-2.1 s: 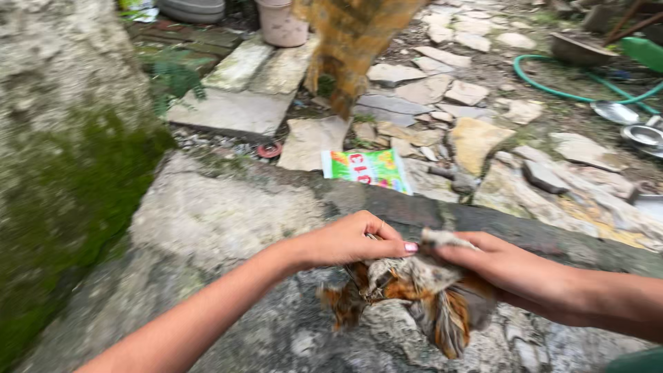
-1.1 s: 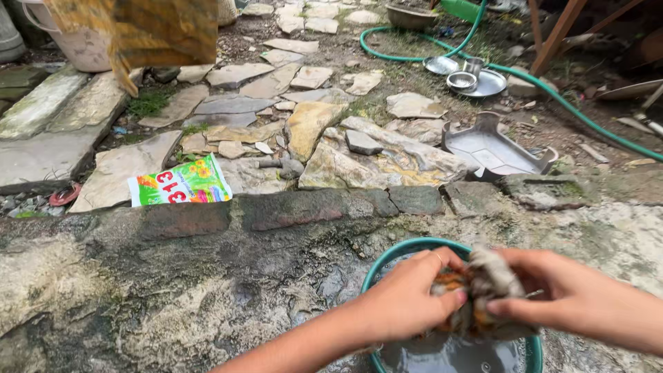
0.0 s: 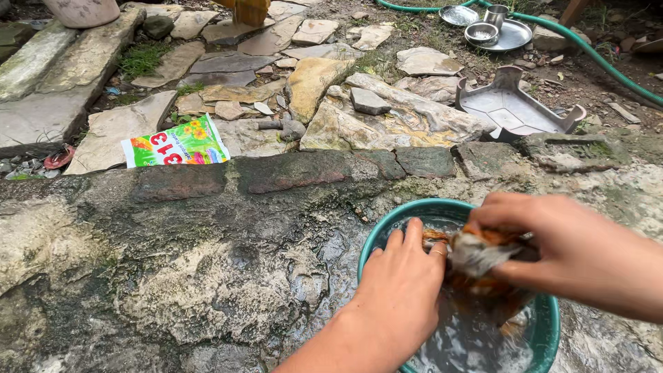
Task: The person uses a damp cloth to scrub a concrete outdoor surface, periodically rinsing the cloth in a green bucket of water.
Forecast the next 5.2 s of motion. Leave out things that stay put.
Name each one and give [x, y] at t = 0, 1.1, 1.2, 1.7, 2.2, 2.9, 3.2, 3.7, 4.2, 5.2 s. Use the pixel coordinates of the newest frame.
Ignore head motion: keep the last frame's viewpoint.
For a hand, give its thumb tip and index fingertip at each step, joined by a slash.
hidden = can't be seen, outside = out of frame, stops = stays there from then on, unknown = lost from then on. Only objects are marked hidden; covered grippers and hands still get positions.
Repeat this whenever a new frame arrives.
orange and grey cloth: [480, 264] [458, 265] [442, 270] [467, 255] [508, 257] [475, 263] [444, 277] [504, 239] [501, 259] [475, 242]
left hand: [426, 298]/[432, 245] [433, 267]/[427, 227] [426, 262]/[425, 226] [421, 203]/[447, 217] [461, 276]/[431, 260] [479, 270]/[508, 189] [422, 276]/[440, 210] [490, 321]/[488, 260] [492, 242]/[479, 199] [472, 222]/[417, 202]
right hand: [499, 269]/[474, 228] [470, 259]/[465, 243] [445, 281]/[433, 256] [486, 230]/[466, 214] [557, 227]/[545, 209] [464, 292]/[477, 196] [436, 301]/[425, 243] [549, 238]/[539, 185] [501, 322]/[487, 246] [485, 262]/[471, 219]

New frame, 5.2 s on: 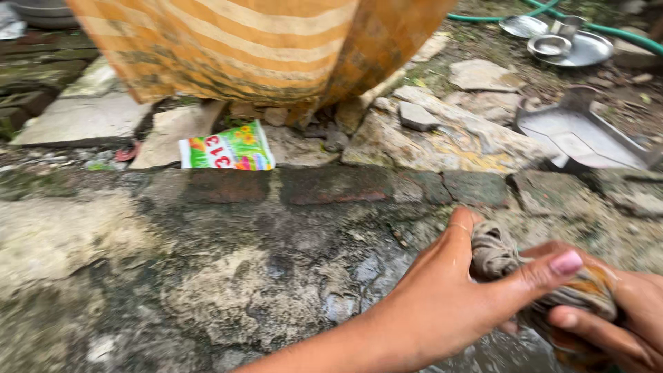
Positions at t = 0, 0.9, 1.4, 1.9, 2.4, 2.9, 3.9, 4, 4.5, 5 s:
orange and grey cloth: [539, 285] outside outside [59, 309] [60, 294] [60, 279] outside [12, 278] outside outside
left hand: [545, 272]/[480, 237] outside outside outside outside outside outside outside outside outside
right hand: [546, 306]/[533, 258] outside outside [59, 319]/[49, 270] outside [87, 294]/[56, 282] outside [47, 306]/[4, 276] outside outside

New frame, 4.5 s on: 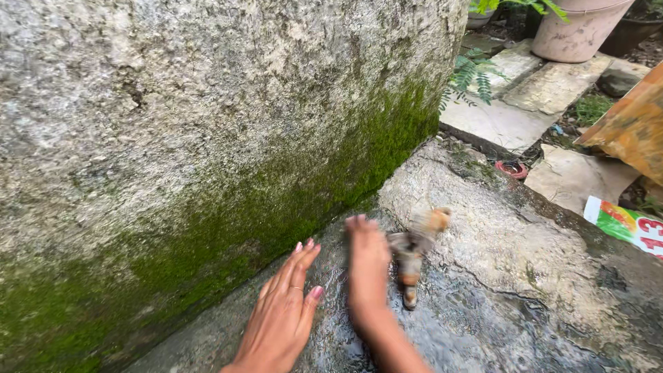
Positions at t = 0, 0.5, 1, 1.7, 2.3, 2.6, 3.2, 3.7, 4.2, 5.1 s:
orange and grey cloth: [411, 252] [397, 240] [401, 250] [427, 292] [413, 279] [341, 261] [402, 261] [388, 266] [373, 272] [291, 343]
left hand: [315, 292]/[312, 249] [337, 299]/[335, 263] [367, 306]/[353, 277] [373, 320]/[362, 284] [328, 319]/[323, 281] [298, 288]/[292, 261] [290, 301]/[285, 270] [265, 301]/[266, 274] [274, 317]/[276, 292] [261, 311]/[290, 307]
right hand: [358, 234]/[351, 223] [385, 260]/[414, 225] [404, 261]/[416, 253] [463, 240]/[455, 235] [400, 265]/[453, 259] [331, 270]/[341, 251] [402, 271]/[403, 254] [255, 302]/[254, 308] [392, 281]/[365, 259] [296, 325]/[282, 316]

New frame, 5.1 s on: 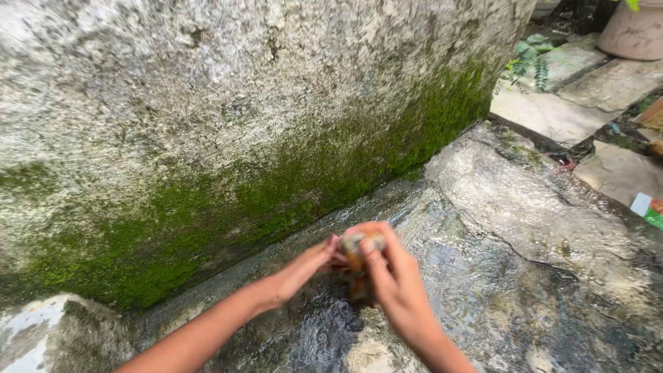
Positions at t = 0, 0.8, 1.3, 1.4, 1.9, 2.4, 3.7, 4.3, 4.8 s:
orange and grey cloth: [360, 261] [469, 318] [515, 336] [503, 330] [363, 272] [418, 293] [597, 365] outside [561, 309]
left hand: [333, 239]/[352, 244] [476, 263]/[473, 256] [471, 277]/[452, 253] [448, 280]/[420, 234] [344, 230]/[330, 210] [366, 254]/[354, 235] [379, 303]/[377, 272] [307, 333]/[301, 299] [302, 343]/[300, 300]
right hand: [367, 246]/[353, 241] [476, 306]/[480, 303] [606, 299]/[646, 276] [563, 295]/[601, 277] [336, 271]/[339, 246] [431, 307]/[415, 285] outside/[610, 345] outside [574, 325]/[559, 290]

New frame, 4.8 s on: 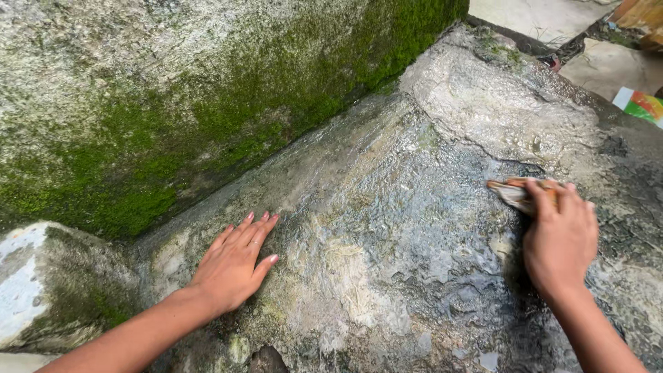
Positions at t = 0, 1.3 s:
orange and grey cloth: [523, 195] [433, 109]
left hand: [275, 254]/[271, 217] [283, 231]/[264, 183]
right hand: [537, 214]/[526, 182] [434, 126]/[426, 98]

